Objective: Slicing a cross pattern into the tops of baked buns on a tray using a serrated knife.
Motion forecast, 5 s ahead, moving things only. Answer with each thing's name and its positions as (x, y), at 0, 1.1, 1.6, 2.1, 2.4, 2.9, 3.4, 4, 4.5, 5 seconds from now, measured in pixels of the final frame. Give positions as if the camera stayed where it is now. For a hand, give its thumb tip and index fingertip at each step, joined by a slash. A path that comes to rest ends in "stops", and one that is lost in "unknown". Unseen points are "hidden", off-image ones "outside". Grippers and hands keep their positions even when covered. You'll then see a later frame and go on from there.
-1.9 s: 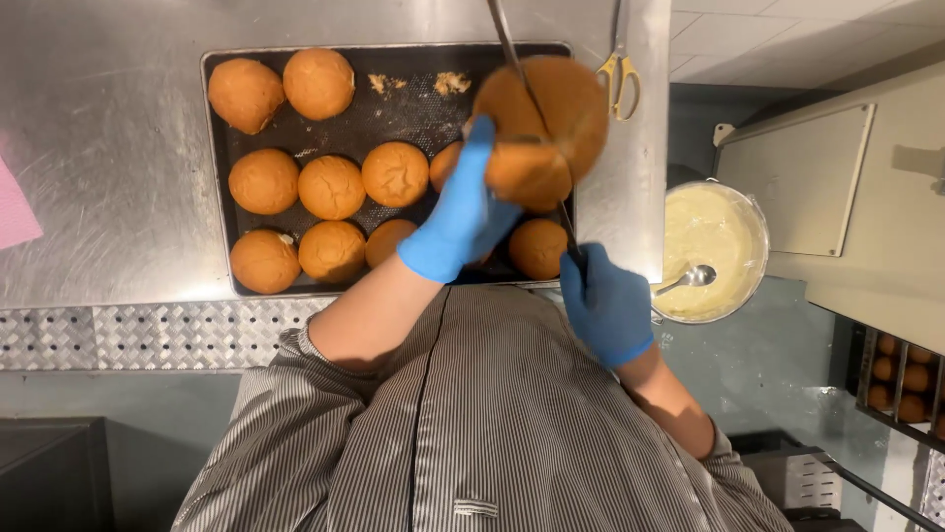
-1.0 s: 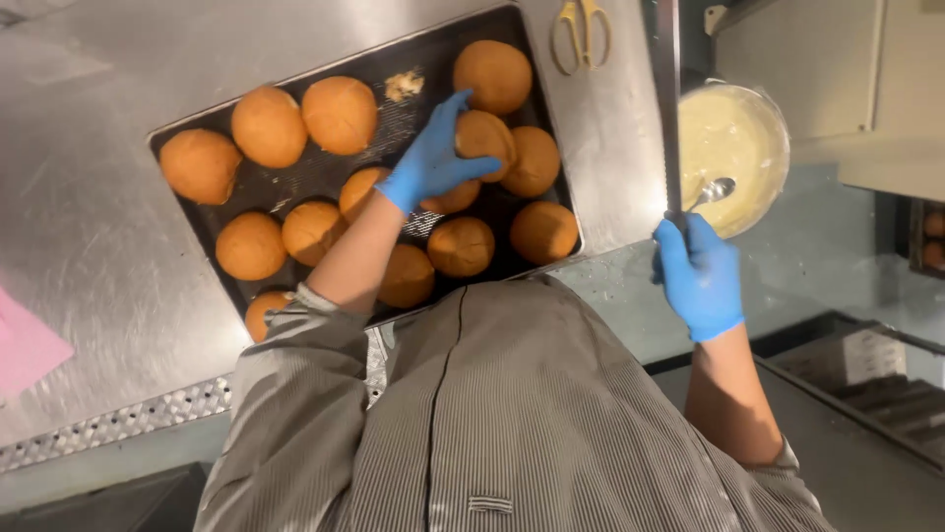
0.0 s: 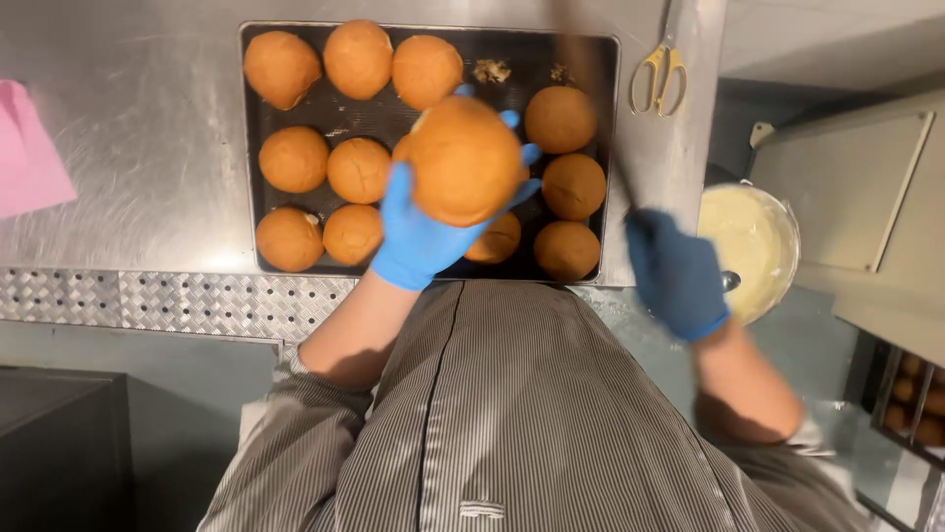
long serrated knife: (602, 118) (545, 161) (536, 180) (588, 165) (564, 165) (566, 154) (546, 177) (604, 159) (594, 158) (581, 146)
round golden bun: (462, 160) (552, 168) (557, 201) (574, 192) (559, 184) (584, 214) (560, 199) (578, 176) (588, 154) (580, 148)
left hand: (388, 165)/(469, 123) (497, 176)/(557, 145) (485, 159)/(560, 156) (511, 155)/(581, 112) (507, 166)/(559, 149) (525, 186)/(573, 182) (468, 149)/(560, 133) (517, 158)/(583, 140) (521, 141)/(569, 132) (525, 140)/(572, 143)
right hand: (629, 232)/(637, 216) (597, 311)/(608, 298) (604, 307)/(611, 287) (623, 315)/(631, 302) (615, 329)/(623, 314) (607, 306)/(616, 293) (611, 304)/(625, 292) (614, 316)/(623, 302) (615, 308)/(622, 299) (603, 310)/(611, 303)

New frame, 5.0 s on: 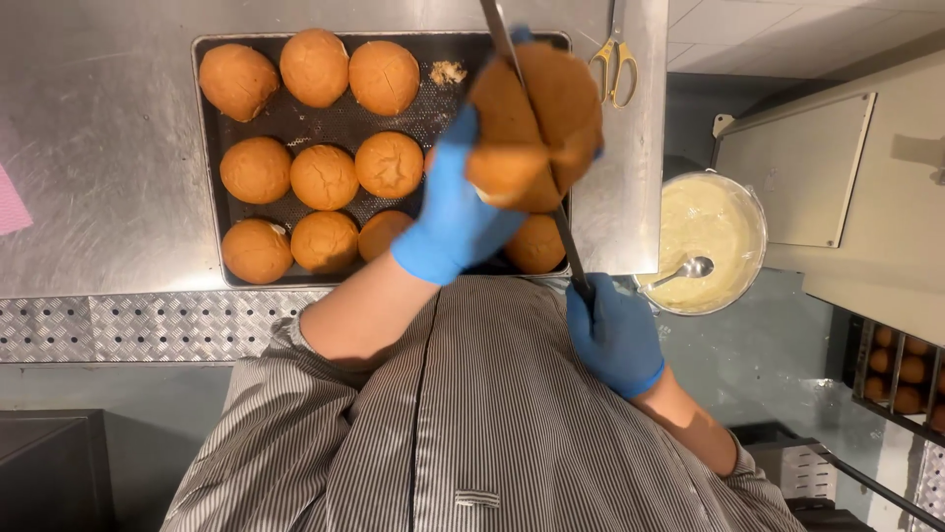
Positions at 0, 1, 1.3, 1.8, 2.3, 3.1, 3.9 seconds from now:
long serrated knife: (537, 130) (677, 123) (712, 141) (738, 135) (546, 138) (532, 144) (519, 144)
round golden bun: (533, 127) (457, 66) (440, 66) stops
round golden bun: (524, 99) (524, 99) (524, 99) (633, 187) (496, 151) (530, 172) (536, 184)
left hand: (480, 124)/(527, 124) (445, 57)/(441, 15) (517, 148)/(540, 73) (591, 235)/(634, 128) (420, 143)/(508, 114) (478, 169)/(511, 170) (462, 175)/(522, 151)
right hand: (573, 288)/(580, 281) (656, 240)/(654, 240) (677, 250)/(675, 265) (676, 202)/(664, 194) (578, 273)/(584, 259) (567, 274)/(576, 268) (571, 282)/(571, 271)

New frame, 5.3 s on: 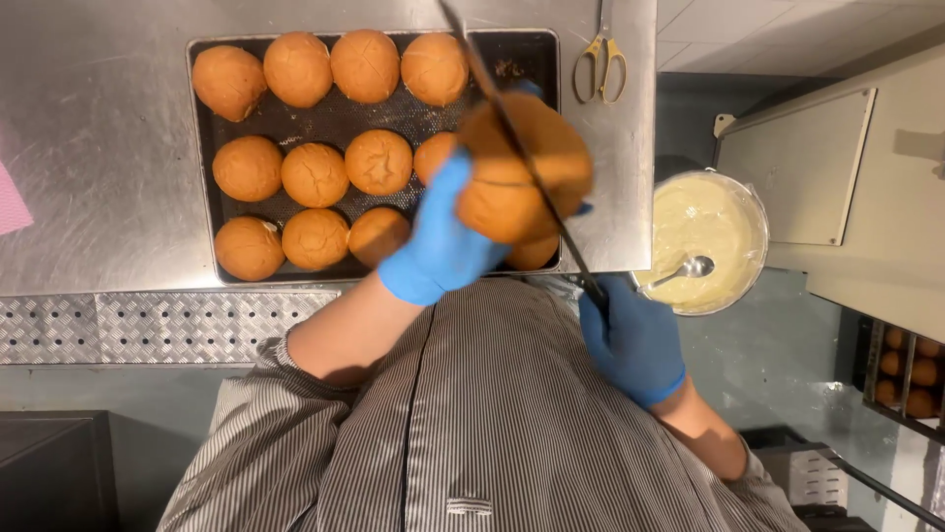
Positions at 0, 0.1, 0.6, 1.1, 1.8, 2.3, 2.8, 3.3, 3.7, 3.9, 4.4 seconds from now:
long serrated knife: (521, 151) (534, 139) (516, 144) (508, 136) (582, 139) (523, 140) (561, 130) (560, 121) (543, 113) (617, 148) (660, 110)
round golden bun: (521, 167) (546, 188) (524, 165) (527, 178) (485, 160) (496, 124) (545, 149) (564, 175) (539, 123) (541, 98) (586, 96)
left hand: (458, 163)/(505, 148) (491, 174)/(547, 160) (459, 168)/(496, 165) (451, 147)/(526, 132) (395, 116)/(494, 80) (427, 103)/(493, 68) (495, 150)/(530, 134) (518, 161)/(562, 136) (516, 117)/(526, 101) (513, 88)/(515, 76) (391, 127)/(386, 100)
right hand: (586, 303)/(592, 291) (581, 281)/(588, 272) (577, 284)/(585, 277) (574, 283)/(583, 274) (611, 294)/(610, 276) (579, 295)/(588, 280) (584, 294)/(592, 281) (577, 276)/(586, 265) (577, 247)/(586, 242) (617, 232)/(624, 228) (648, 245)/(651, 252)

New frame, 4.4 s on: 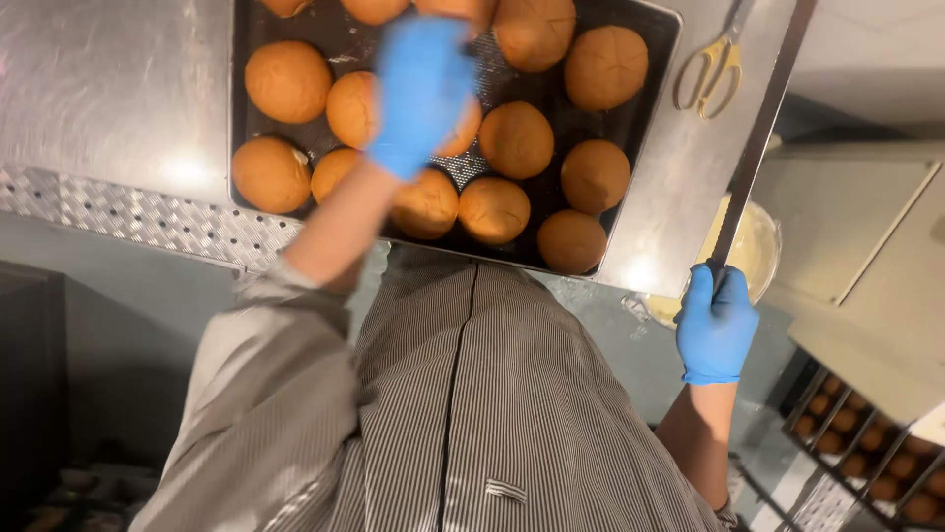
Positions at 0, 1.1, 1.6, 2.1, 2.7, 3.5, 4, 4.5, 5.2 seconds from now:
long serrated knife: (762, 130) (526, 130) (572, 138) (553, 139) (509, 150) (587, 153) (580, 151) (540, 135) (612, 154)
round golden bun: (288, 81) (464, 127) (588, 205) (581, 204) (548, 205) (574, 222) (594, 240) (613, 296) (570, 234)
left hand: (462, 68)/(466, 35) (399, 106)/(477, 92) (518, 167)/(586, 134) (500, 154)/(588, 128) (456, 106)/(555, 134) (488, 154)/(574, 138) (511, 176)/(578, 159) (473, 152)/(578, 98) (449, 115)/(551, 95)
right hand: (699, 269)/(697, 275) (564, 276)/(574, 262) (581, 292)/(595, 284) (572, 312)/(583, 312) (583, 314)/(597, 303) (581, 314)/(593, 314) (574, 307)/(582, 310) (562, 305)/(571, 304) (593, 315)/(595, 299)

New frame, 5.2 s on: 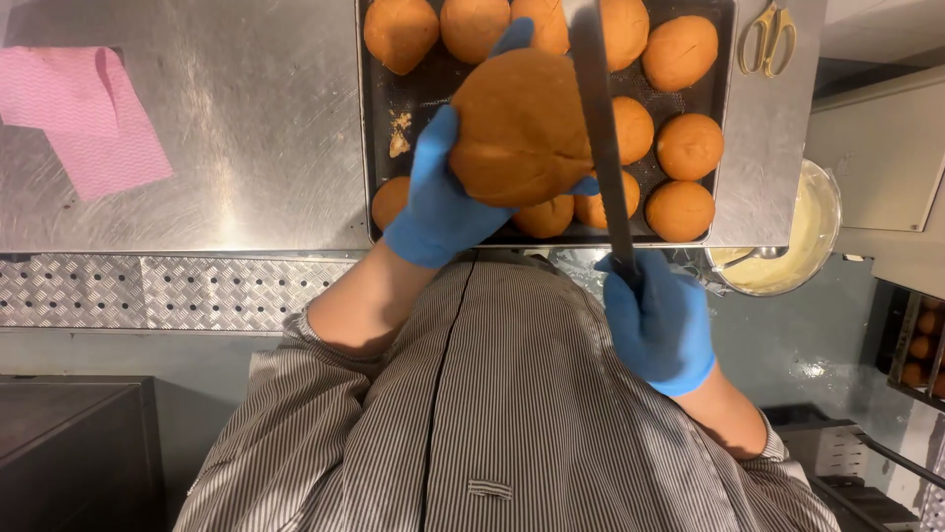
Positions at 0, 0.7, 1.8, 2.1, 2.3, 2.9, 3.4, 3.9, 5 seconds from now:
long serrated knife: (600, 118) (555, 113) (611, 110) (673, 100) (664, 104) (716, 107) (712, 93) (685, 70) (532, 101)
round golden bun: (521, 127) (452, 114) (436, 97) (313, 124) stops
round golden bun: (480, 121) (480, 121) (480, 121) (480, 121) (539, 111) (625, 96) (612, 162) (585, 172) hidden
round golden bun: hidden hidden (574, 121) (574, 121) (574, 121) (574, 121) (508, 136) (463, 108) (546, 118)
left hand: (439, 107)/(528, 75) (469, 114)/(543, 94) (407, 86)/(411, 71) (514, 156)/(498, 92) (514, 165)/(512, 96) (588, 133)/(569, 73) (542, 202)/(542, 107) (389, 89)/(463, 54) (491, 119)/(561, 99)
right hand: (614, 275)/(614, 260) (577, 262)/(589, 264) (631, 248)/(642, 246) (669, 239)/(676, 247) (672, 247)/(683, 254) (649, 161)/(653, 162) (630, 165)/(638, 167) (633, 190)/(638, 185) (600, 252)/(609, 237)

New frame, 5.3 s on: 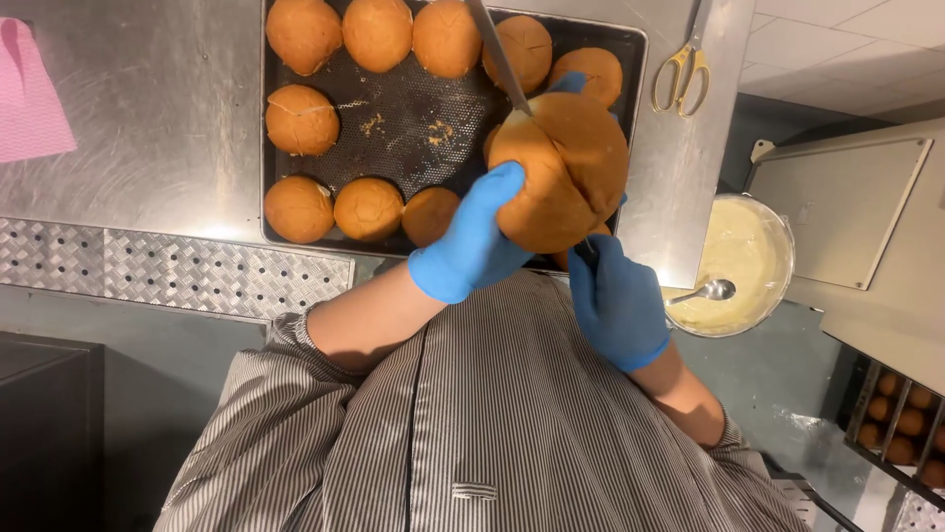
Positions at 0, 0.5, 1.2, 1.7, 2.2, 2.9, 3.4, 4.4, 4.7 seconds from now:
long serrated knife: (524, 115) (551, 137) (545, 128) (525, 128) (579, 146) (610, 118) (560, 86) (761, 136) (750, 143)
round golden bun: (557, 171) (531, 149) (562, 191) (554, 170) (511, 130) (596, 147) (557, 100) (384, 130) (384, 130)
left hand: (508, 172)/(571, 152) (462, 125)/(543, 107) (503, 164)/(569, 147) (479, 160)/(562, 133) (438, 110)/(528, 78) (536, 134)/(590, 133) (486, 92)/(560, 79) (449, 170)/(449, 112) (551, 200)/(536, 136)
right hand: (575, 261)/(586, 247) (605, 287)/(615, 273) (595, 285)/(604, 276) (598, 286)/(608, 271) (639, 315)/(633, 297) (599, 281)/(608, 269) (580, 270)/(590, 259) (698, 248)/(689, 248) (664, 228)/(667, 232)

